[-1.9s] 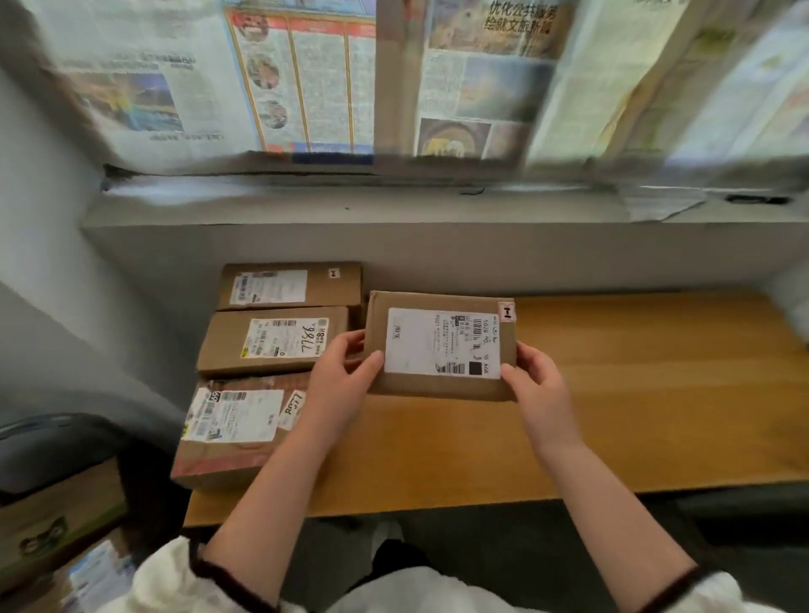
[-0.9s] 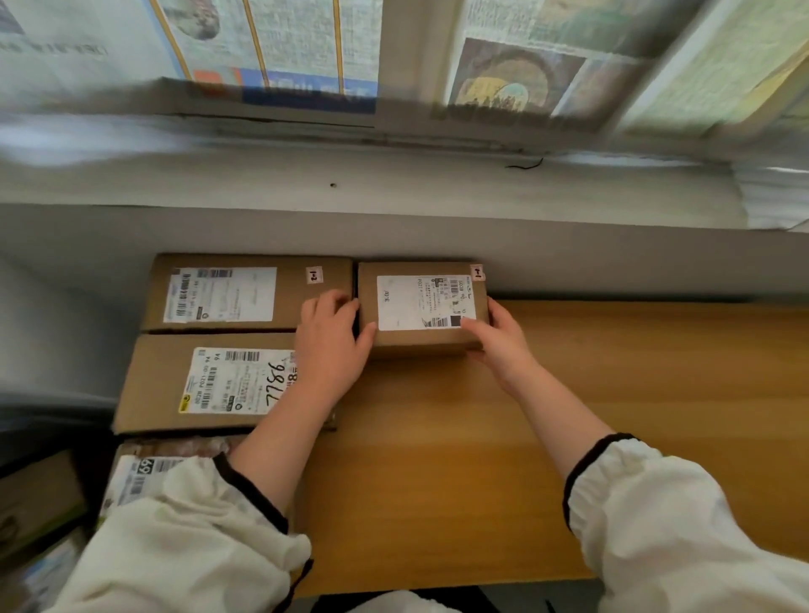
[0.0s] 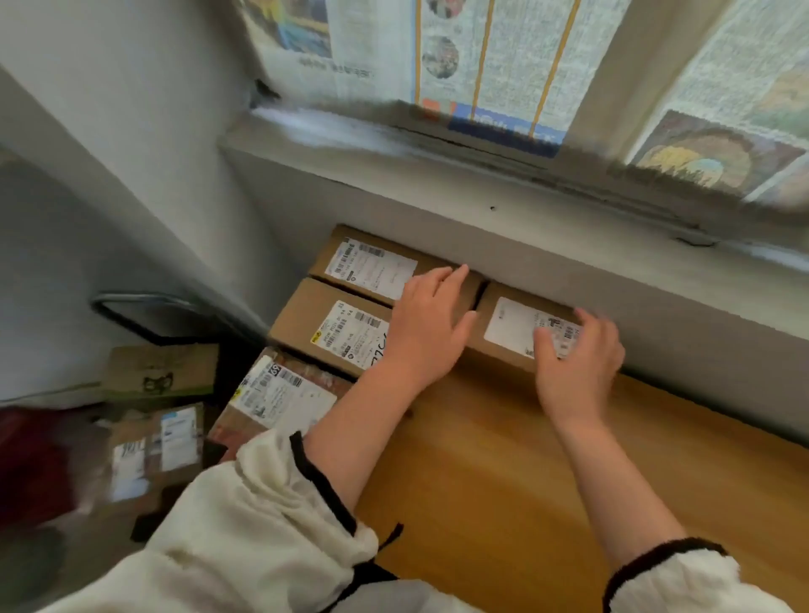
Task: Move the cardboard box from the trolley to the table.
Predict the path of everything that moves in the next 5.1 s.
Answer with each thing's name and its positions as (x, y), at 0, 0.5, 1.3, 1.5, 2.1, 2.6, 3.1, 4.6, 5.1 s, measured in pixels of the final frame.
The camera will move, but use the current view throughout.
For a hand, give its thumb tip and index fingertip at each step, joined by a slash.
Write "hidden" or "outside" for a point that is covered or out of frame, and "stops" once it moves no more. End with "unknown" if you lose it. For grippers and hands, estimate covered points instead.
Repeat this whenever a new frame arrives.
cardboard box with blue-marked label and printed tape: (177, 440) (177, 440) (177, 440) (175, 439) (137, 436) outside outside outside outside
left hand: (472, 307)/(462, 260) (21, 418)/outside (100, 454)/(88, 441) (151, 450)/(146, 439) (111, 464)/(104, 451) outside outside outside outside
right hand: (541, 324)/(575, 308) (175, 325)/(189, 294) (133, 432)/(147, 422) (179, 429)/(194, 429) (142, 445)/(137, 433) outside outside outside outside

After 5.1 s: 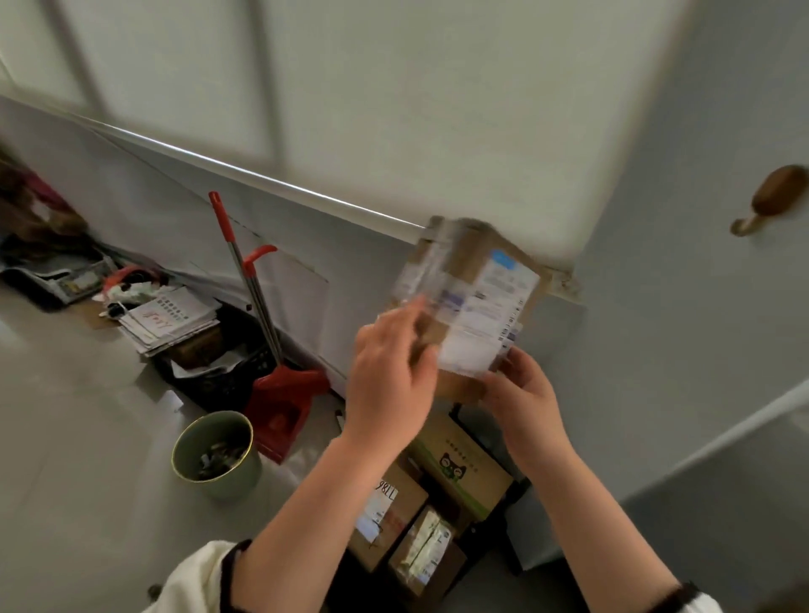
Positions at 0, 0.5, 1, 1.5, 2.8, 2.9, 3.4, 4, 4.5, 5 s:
cardboard box with blue-marked label and printed tape: (470, 307) (481, 263) (482, 341) (589, 427) outside outside outside outside outside hidden
left hand: (433, 344)/(423, 296) (408, 336)/(408, 295) (416, 358)/(425, 319) (511, 428)/(522, 382) outside outside outside outside outside (401, 542)/(388, 488)
right hand: (480, 376)/(483, 343) (547, 325)/(525, 298) (529, 375)/(524, 352) (640, 469)/(633, 442) outside outside outside outside outside (508, 584)/(516, 541)

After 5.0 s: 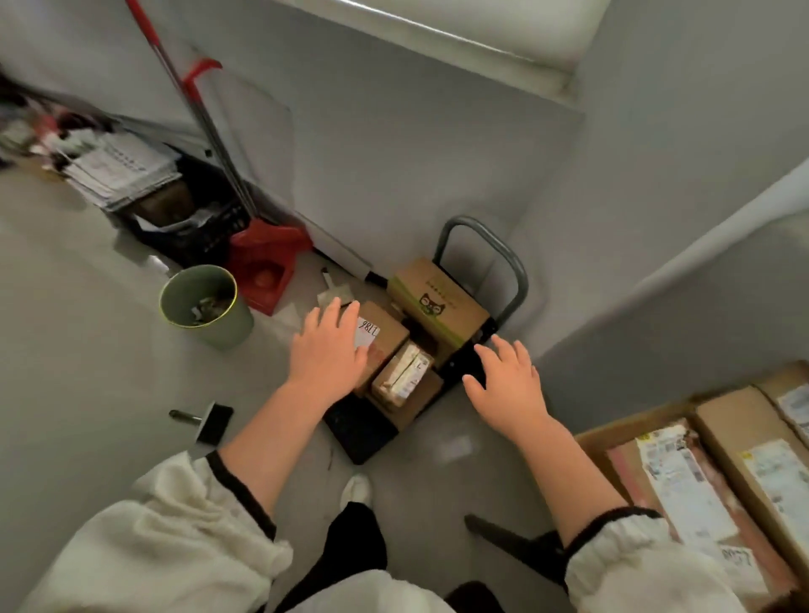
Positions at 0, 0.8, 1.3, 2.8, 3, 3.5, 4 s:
small cardboard box with yellowish tape: (403, 374) (403, 371) (405, 378) outside outside outside outside
left hand: (365, 340)/(352, 296) (379, 377)/(376, 390) (386, 388)/(390, 393) outside outside outside unknown
right hand: (465, 370)/(477, 340) (419, 367)/(424, 357) (418, 365)/(424, 357) outside outside unknown

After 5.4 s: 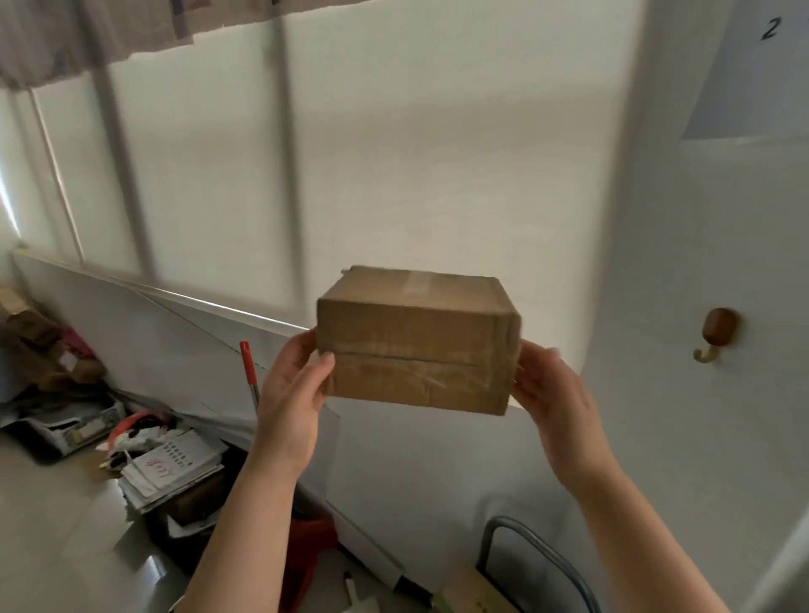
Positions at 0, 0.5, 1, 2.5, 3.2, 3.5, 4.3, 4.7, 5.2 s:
small cardboard box with yellowish tape: (418, 339) (432, 378) (664, 477) hidden hidden hidden hidden hidden hidden
cardboard box with cat logo and green stripe: (474, 594) (474, 594) (474, 594) (474, 594) (474, 594) (474, 594) (474, 594) outside outside
left hand: (332, 353)/(337, 330) (333, 381)/(348, 354) (570, 458)/(568, 437) outside outside outside (446, 601)/(436, 567) (467, 609)/(449, 576) (464, 596)/(445, 574)
right hand: (536, 344)/(491, 341) (502, 418)/(499, 384) (775, 539)/(756, 507) unknown

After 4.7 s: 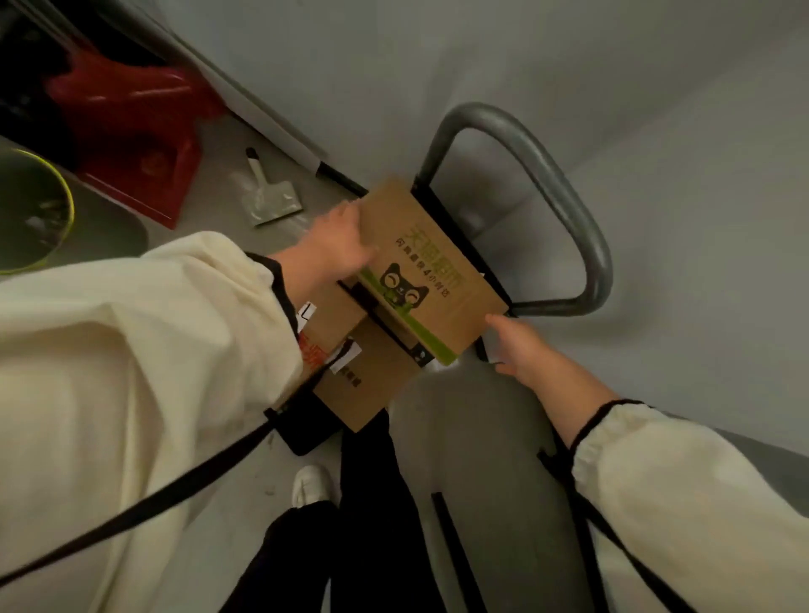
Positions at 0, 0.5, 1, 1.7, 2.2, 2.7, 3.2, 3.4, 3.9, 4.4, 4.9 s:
right hand: (480, 317)/(486, 322) (492, 308)/(500, 309) unknown

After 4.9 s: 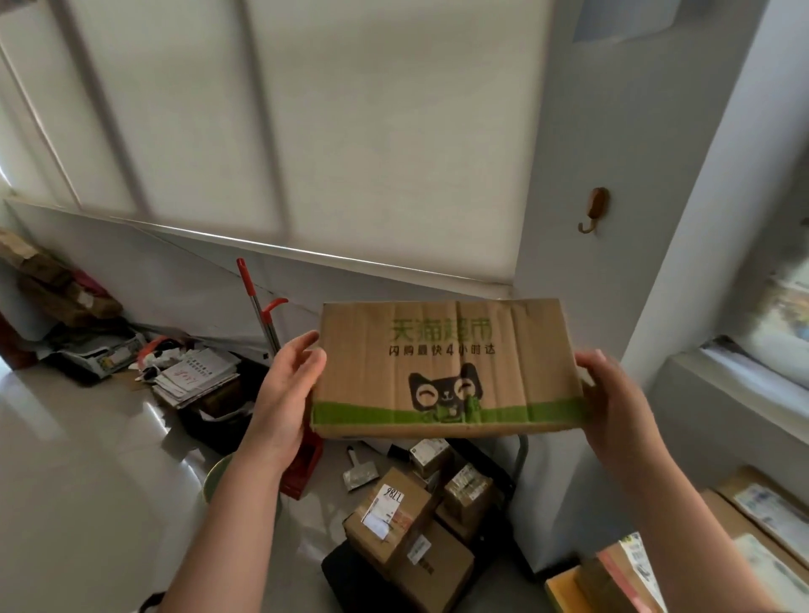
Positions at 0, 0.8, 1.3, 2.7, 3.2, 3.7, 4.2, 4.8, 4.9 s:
cardboard box with cat logo and green stripe: (447, 367) (563, 530) outside outside outside outside hidden hidden hidden
left hand: (318, 346)/(322, 333) (456, 453)/(458, 467) outside outside outside outside outside (393, 495)/(380, 446) (355, 490)/(343, 445)
right hand: (586, 352)/(559, 361) outside unknown

